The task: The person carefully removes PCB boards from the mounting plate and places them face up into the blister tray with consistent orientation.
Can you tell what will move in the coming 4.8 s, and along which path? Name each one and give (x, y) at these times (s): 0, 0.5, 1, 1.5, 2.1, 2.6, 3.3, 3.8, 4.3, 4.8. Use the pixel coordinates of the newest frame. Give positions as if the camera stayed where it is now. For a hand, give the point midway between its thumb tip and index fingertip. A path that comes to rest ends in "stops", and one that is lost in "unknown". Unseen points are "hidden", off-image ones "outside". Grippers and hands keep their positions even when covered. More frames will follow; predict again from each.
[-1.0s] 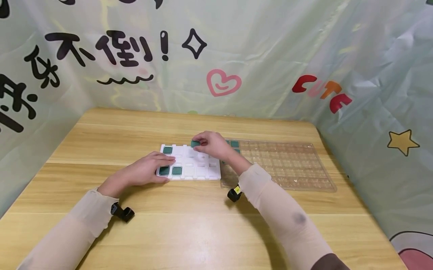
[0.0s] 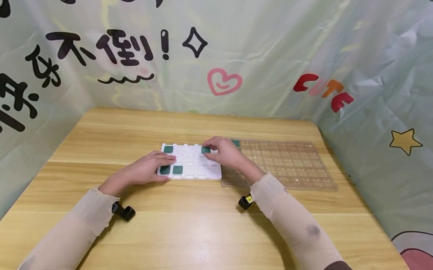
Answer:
green square PCB board: (206, 150) (213, 153) (221, 155) (229, 157) (231, 163) (229, 166) stops
right hand: (206, 151) (214, 154) (221, 156) (231, 158) (232, 165) (230, 167) stops

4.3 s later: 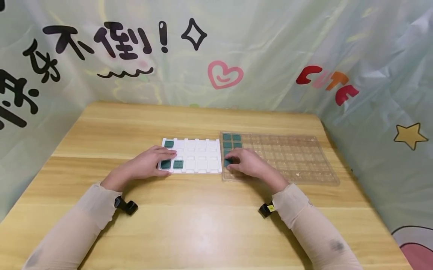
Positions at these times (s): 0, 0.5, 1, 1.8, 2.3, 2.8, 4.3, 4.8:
right hand: (229, 163) (229, 163) (225, 156) (203, 156) (189, 160) (182, 163) (178, 167) (179, 165)

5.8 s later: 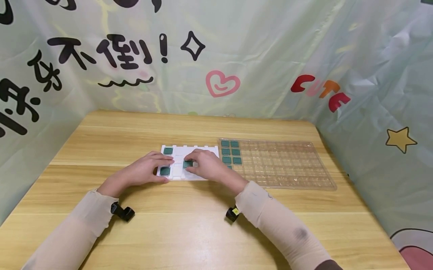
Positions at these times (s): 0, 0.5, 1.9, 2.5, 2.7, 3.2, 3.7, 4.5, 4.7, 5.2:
green square PCB board: (188, 164) (193, 164) (215, 165) (227, 163) (230, 163) (238, 166) (239, 168) (238, 168) (238, 168) hidden
right hand: (188, 166) (193, 166) (216, 166) (227, 165) (230, 165) (238, 167) (240, 168) (239, 168) (238, 168) (221, 163)

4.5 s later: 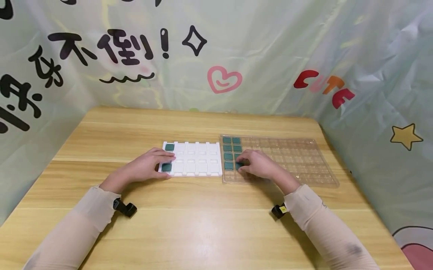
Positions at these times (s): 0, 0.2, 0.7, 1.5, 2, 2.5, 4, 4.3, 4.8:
right hand: (241, 165) (240, 165) (223, 160) (193, 149) (183, 146) (176, 146) (170, 148) stops

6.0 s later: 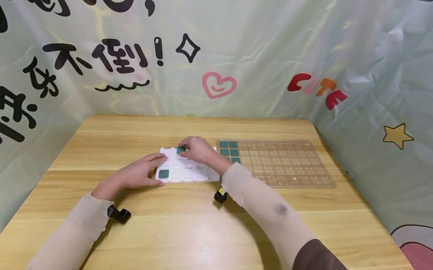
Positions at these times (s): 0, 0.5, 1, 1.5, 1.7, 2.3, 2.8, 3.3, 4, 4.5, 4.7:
green square PCB board: (181, 150) (188, 150) (196, 152) (203, 154) (207, 155) (217, 156) (226, 160) (228, 168) (229, 178) stops
right hand: (181, 151) (188, 151) (196, 154) (204, 156) (207, 156) (218, 158) (227, 161) (230, 170) (230, 179) stops

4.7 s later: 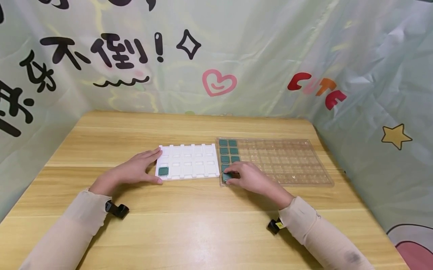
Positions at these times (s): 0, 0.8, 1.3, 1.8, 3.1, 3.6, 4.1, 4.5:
right hand: (228, 178) (228, 178) (228, 181) (222, 176) (174, 168) (170, 169) (164, 170) (162, 172)

